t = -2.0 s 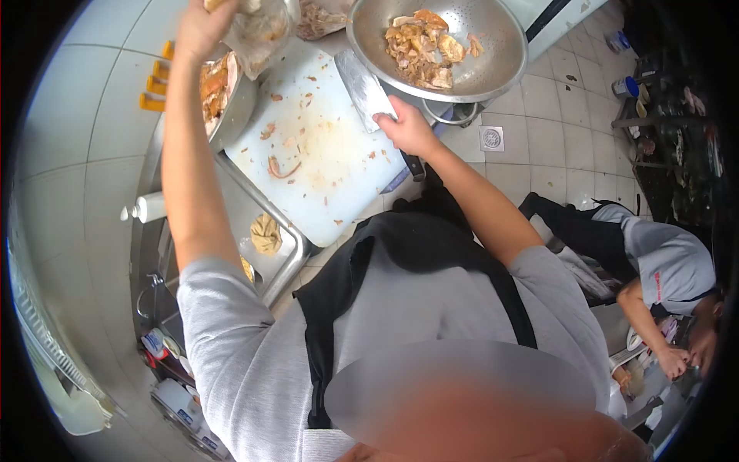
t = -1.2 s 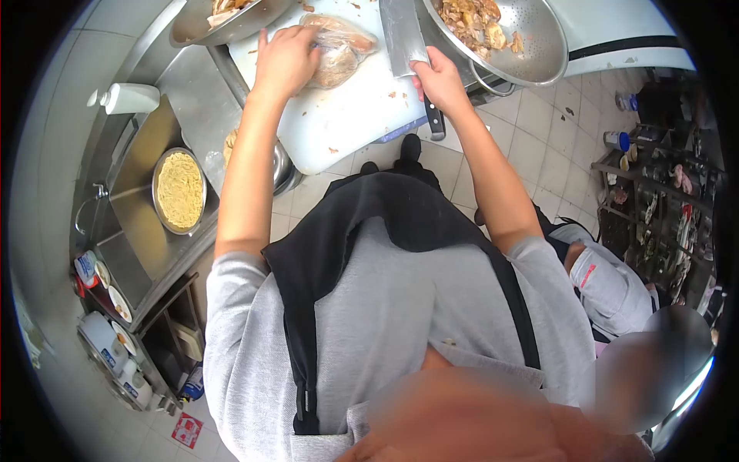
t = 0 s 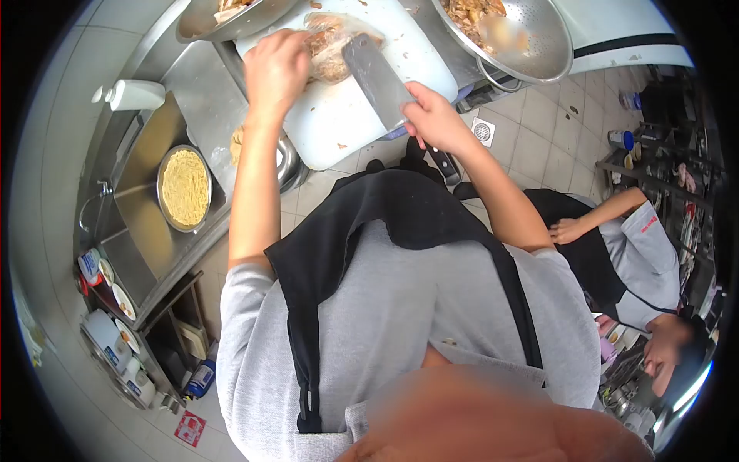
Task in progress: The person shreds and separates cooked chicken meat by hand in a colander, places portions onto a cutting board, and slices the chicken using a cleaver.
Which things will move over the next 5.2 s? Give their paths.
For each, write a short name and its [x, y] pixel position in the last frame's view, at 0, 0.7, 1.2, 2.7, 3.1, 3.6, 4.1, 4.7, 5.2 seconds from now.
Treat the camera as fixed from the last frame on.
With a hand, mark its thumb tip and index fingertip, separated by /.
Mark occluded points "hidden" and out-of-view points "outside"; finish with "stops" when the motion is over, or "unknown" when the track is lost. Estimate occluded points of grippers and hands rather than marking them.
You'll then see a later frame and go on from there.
steel cleaver with black handle: [380, 85] [390, 53] [389, 54] [387, 55] [339, 82] [356, 55] [344, 104] [325, 97] [312, 104]
clear plastic bag of meat chunks: [336, 44] [331, 48] [331, 48] [331, 48] [335, 43] [360, 16] [349, 31] stops
pale block of cooked meat: hidden [303, 81] [300, 83] [261, 92] [259, 97] [313, 82] [308, 84] [302, 94] [299, 92]
left hand: [298, 48]/[303, 33] [306, 83]/[295, 62] [292, 87]/[300, 52] [272, 105]/[254, 90] [264, 106]/[251, 100] [313, 94]/[298, 84] [305, 102]/[293, 94] [290, 99]/[286, 97] [286, 107]/[274, 102]
right hand: [402, 107]/[394, 99] [402, 77]/[396, 76] [401, 77]/[397, 75] [399, 78]/[395, 73] [370, 100]/[363, 89] [389, 82]/[387, 67] [386, 131]/[383, 115] [373, 126]/[371, 112] [365, 118]/[317, 96]

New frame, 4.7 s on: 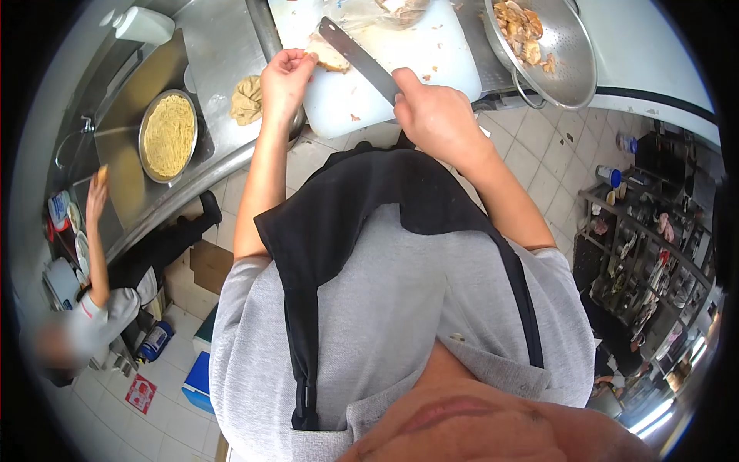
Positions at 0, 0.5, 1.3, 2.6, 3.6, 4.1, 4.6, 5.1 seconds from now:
steel cleaver with black handle: [361, 61] [343, 65] [313, 56] [426, 73] [431, 68] [422, 51] [403, 75] [402, 66]
pale block of cooked meat: [329, 54] [326, 52] [323, 46] [363, 34] [417, 79] [442, 99] [348, 65] [355, 66]
strip of browned skin: hidden hidden [322, 65] outside hidden hidden hidden hidden
left hand: [315, 57]/[309, 54] [306, 64]/[294, 57] [304, 63]/[299, 60] outside [457, 85]/[451, 39] [473, 118]/[480, 53] [344, 71]/[333, 50] [344, 55]/[334, 53]
right hand: [403, 103]/[405, 89] [395, 94]/[352, 59] [370, 78]/[325, 55] [452, 100]/[440, 65] [451, 96]/[446, 64] [453, 95]/[448, 67] [437, 102]/[420, 72] [447, 96]/[429, 60]

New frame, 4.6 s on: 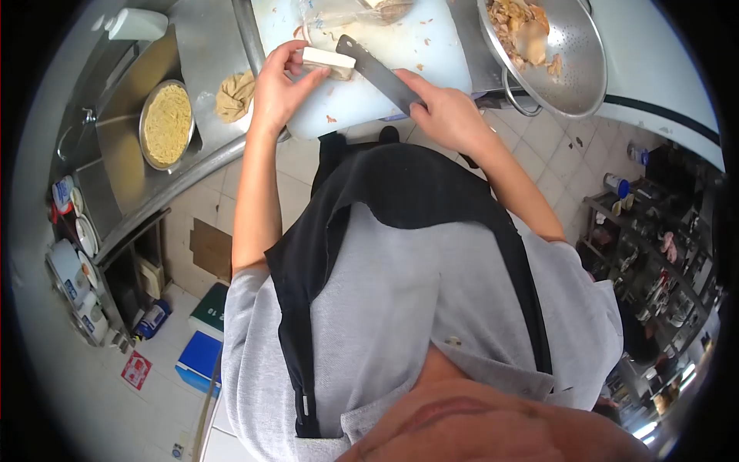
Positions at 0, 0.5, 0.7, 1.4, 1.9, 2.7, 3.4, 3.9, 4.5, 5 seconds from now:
steel cleaver with black handle: [380, 76] [374, 68] [365, 71] [353, 69] [344, 62] [323, 52] [332, 52] [323, 49] [308, 45] [326, 55]
left hand: [319, 72]/[309, 49] [320, 55]/[310, 52] [322, 56]/[311, 54] [324, 55]/[314, 53] [323, 52]/[311, 53] [318, 55]/[306, 55] [321, 54]/[304, 52] [317, 52]/[302, 51] [314, 54]/[295, 52] [308, 51]/[295, 51]
right hand: [416, 106]/[398, 72] [422, 100]/[404, 61] [417, 107]/[387, 62] [405, 106]/[370, 59] [399, 99]/[361, 51] [374, 81]/[332, 46] [382, 74]/[379, 62] [377, 70]/[372, 60] [350, 68]/[349, 57] [374, 80]/[368, 68]

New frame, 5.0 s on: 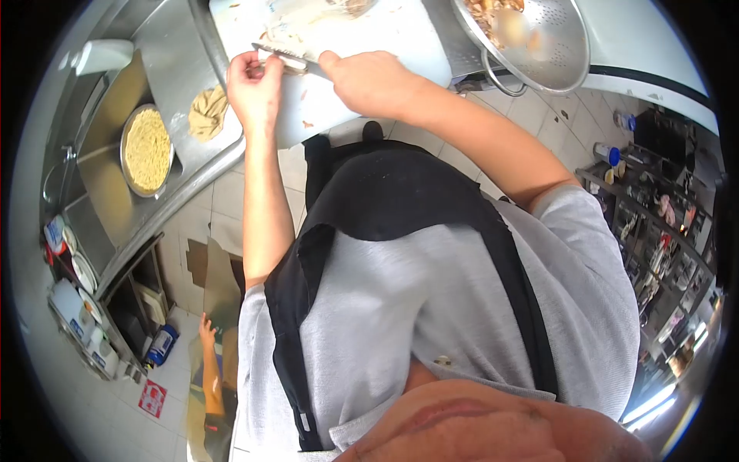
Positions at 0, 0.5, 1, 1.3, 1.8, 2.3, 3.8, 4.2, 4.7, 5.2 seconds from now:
steel cleaver with black handle: [292, 59] [287, 58] [296, 60] [287, 61] [279, 59] [271, 55] [312, 53] [315, 43] [314, 58] [297, 54]
pale block of cooked meat: [285, 64] [277, 58] [274, 72] [275, 73] [265, 69] [271, 69] [309, 73] stops
pale slab of cooked meat: hidden [280, 47] [280, 47] [280, 47] [280, 47] [280, 47] [280, 47] [314, 27] [321, 21] [321, 21]
left hand: [274, 58]/[261, 59] [262, 55]/[250, 59] [259, 61]/[245, 65] [259, 58]/[249, 61] [251, 58]/[243, 60] [254, 55]/[241, 55] [290, 56]/[280, 54] stops
right hand: [346, 78]/[339, 66] [332, 76]/[327, 64] [346, 78]/[340, 69] [331, 80]/[329, 71] [329, 78]/[321, 68] [307, 70]/[300, 53] [361, 74]/[359, 63] [352, 62]/[353, 49] [363, 78]/[362, 67] [349, 78]/[348, 65]

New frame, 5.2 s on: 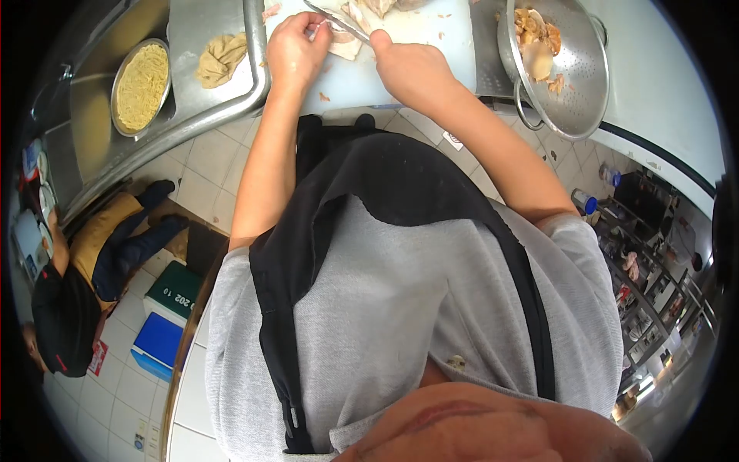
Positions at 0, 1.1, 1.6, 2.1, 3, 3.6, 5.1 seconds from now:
steel cleaver with black handle: [342, 24] [387, 26] [368, 39] [363, 36] [371, 31] [338, 31] [325, 30]
left hand: [328, 25]/[320, 22] [328, 44]/[315, 32] [333, 36]/[320, 27] [329, 42]/[316, 34] [326, 42]/[315, 35] [327, 45]/[320, 35] [325, 44]/[319, 39]
right hand: [385, 64]/[388, 51] [415, 54]/[414, 44] [411, 75]/[410, 61] [412, 68]/[406, 56] [410, 63]/[406, 52] [384, 57]/[381, 45] [365, 54]/[363, 43]

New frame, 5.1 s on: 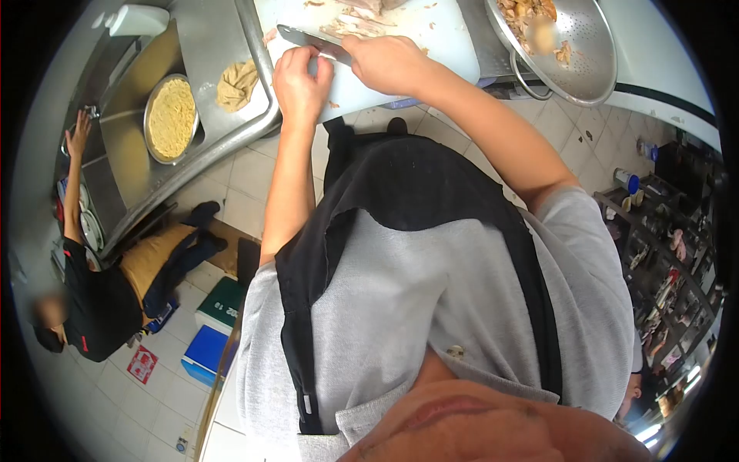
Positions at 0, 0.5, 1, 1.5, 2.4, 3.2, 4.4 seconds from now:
steel cleaver with black handle: [318, 44] [430, 15] [434, 7] [437, 5] [440, 6] [436, 6] [446, 4]
pale block of cooked meat: [334, 53] [359, 36] [357, 35] [349, 43] hidden hidden hidden
left hand: [322, 57]/[316, 53] [335, 45]/[373, 12] [341, 46]/[367, 13] [350, 52]/[343, 42] unknown
right hand: [359, 59]/[356, 48] [435, 43]/[438, 45] [437, 35]/[434, 34] [441, 39]/[444, 40] [444, 42]/[452, 47] [437, 43]/[445, 45] [444, 38]/[451, 47]

